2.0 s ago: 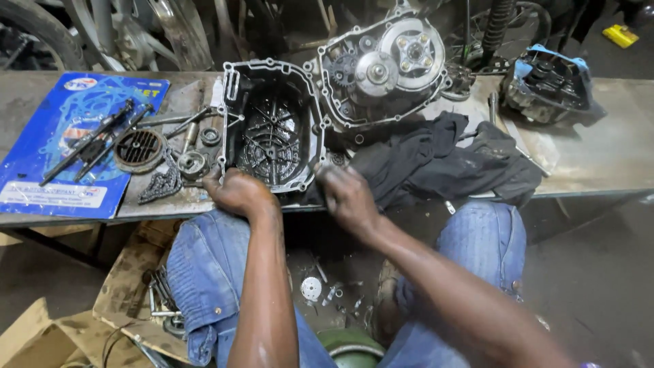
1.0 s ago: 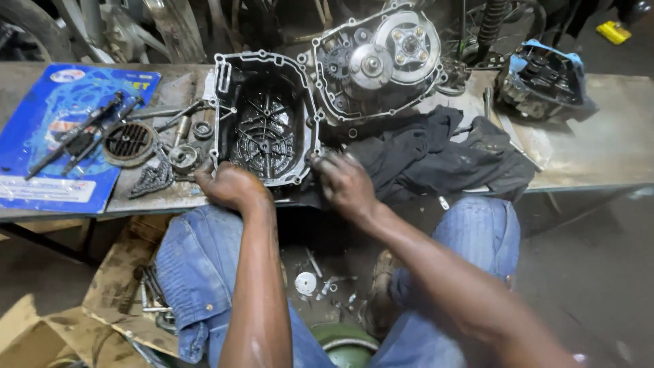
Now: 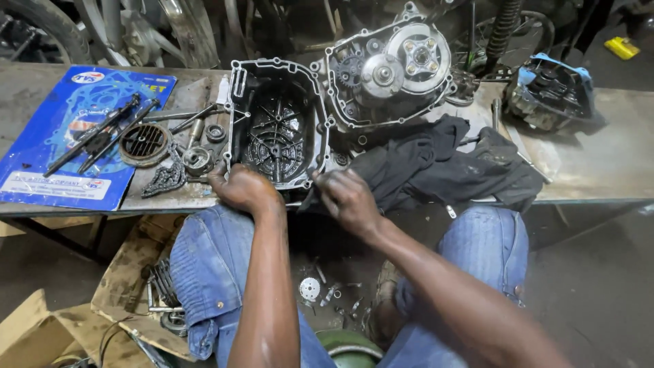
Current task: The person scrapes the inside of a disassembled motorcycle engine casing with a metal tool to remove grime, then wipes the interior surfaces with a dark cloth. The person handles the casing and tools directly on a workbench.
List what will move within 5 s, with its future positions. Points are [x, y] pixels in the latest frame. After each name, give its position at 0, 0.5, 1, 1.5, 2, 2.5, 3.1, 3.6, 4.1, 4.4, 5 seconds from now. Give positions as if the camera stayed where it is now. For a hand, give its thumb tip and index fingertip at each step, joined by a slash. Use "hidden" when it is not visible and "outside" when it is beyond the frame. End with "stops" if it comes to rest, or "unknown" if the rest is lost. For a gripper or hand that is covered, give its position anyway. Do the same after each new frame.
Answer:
small metal scraper blade: [315, 175] [322, 161] [328, 139] [317, 156] [325, 132] [315, 150] [316, 152] [316, 152] [327, 129] [317, 151] [319, 157]
left hand: [243, 170]/[227, 163] [240, 169]/[228, 161] [227, 165]/[220, 154] [227, 160]/[221, 147] [224, 160]/[218, 146] [225, 160]/[218, 146] [227, 160]/[220, 147] [229, 160]/[221, 147] [228, 158]/[221, 145] [225, 158]/[220, 145] [221, 158]/[215, 142]
right hand: [317, 191]/[318, 189] [326, 176]/[325, 175] [335, 149]/[330, 144] [319, 157]/[315, 155] [327, 146]/[325, 135] [315, 153]/[313, 149] [318, 157]/[315, 151] [316, 160]/[315, 152] [326, 138]/[326, 125] [321, 153]/[316, 150] [320, 154]/[319, 154]

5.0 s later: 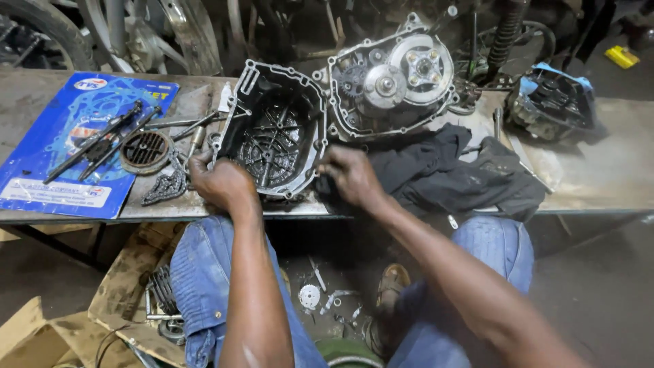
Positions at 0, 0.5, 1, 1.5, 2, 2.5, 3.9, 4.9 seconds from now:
small metal scraper blade: [319, 166] [314, 170] [307, 187] [310, 181] [301, 191] [304, 191] hidden [323, 167]
left hand: [220, 166]/[214, 150] [223, 166]/[217, 150] [227, 168]/[220, 152] [230, 168]/[223, 153] [233, 174]/[224, 161] [234, 176]/[222, 163] [243, 172]/[230, 159] [246, 174]/[234, 161]
right hand: [319, 163]/[319, 163] [318, 167]/[316, 166] [310, 186]/[307, 185] [312, 182]/[309, 181] [307, 200]/[304, 198] [309, 192]/[305, 190] [292, 208]/[300, 188] [323, 170]/[325, 171]

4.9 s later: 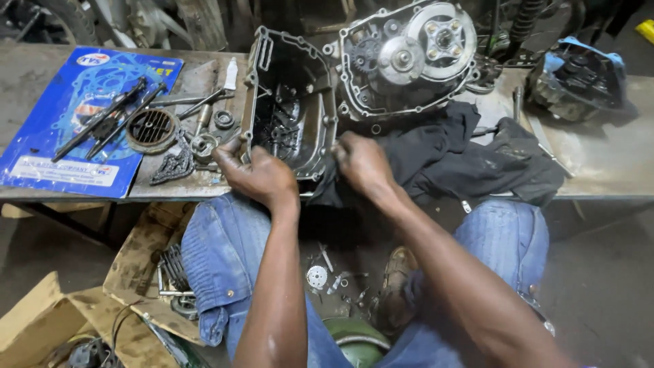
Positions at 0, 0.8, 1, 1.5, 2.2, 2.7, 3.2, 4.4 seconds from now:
small metal scraper blade: [334, 149] [306, 179] [311, 174] [322, 165] [327, 145] [330, 130] hidden hidden
left hand: [256, 155]/[244, 142] [247, 154]/[237, 140] [250, 154]/[240, 142] [253, 159]/[241, 145] [248, 158]/[238, 145] [248, 153]/[239, 139] [249, 154]/[240, 141] [241, 146]/[234, 132]
right hand: [334, 152]/[336, 153] [307, 183]/[311, 177] [309, 183]/[316, 175] [322, 168]/[328, 167] [341, 196]/[336, 185] [340, 156]/[332, 143] [293, 149]/[297, 152] [354, 216]/[350, 192]

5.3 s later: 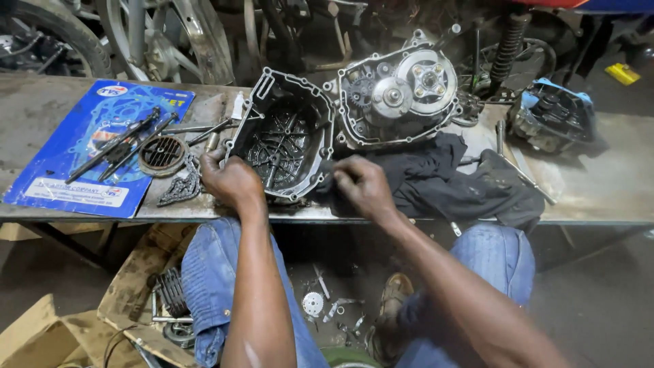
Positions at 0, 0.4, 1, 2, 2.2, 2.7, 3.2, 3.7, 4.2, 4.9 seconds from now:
small metal scraper blade: [332, 169] [326, 149] [332, 150] [327, 150] [325, 150] [334, 149] [327, 150] [332, 157] [323, 155] [328, 160]
right hand: [336, 172]/[333, 165] [327, 154]/[325, 149] [332, 157]/[332, 151] [330, 158]/[325, 150] [330, 154]/[325, 152] [339, 158]/[335, 150] [338, 157]/[331, 157] [336, 155]/[329, 157] [329, 161]/[326, 164] [335, 162]/[330, 164]

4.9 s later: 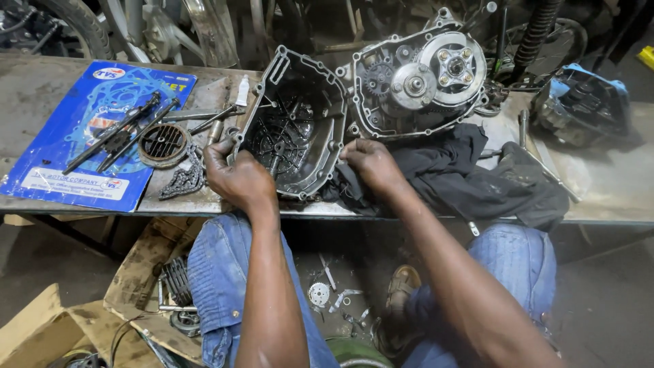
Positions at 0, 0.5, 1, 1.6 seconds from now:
right hand: [348, 156]/[343, 157] [385, 173]/[378, 155] [386, 135]/[384, 141] [349, 174]/[340, 153]

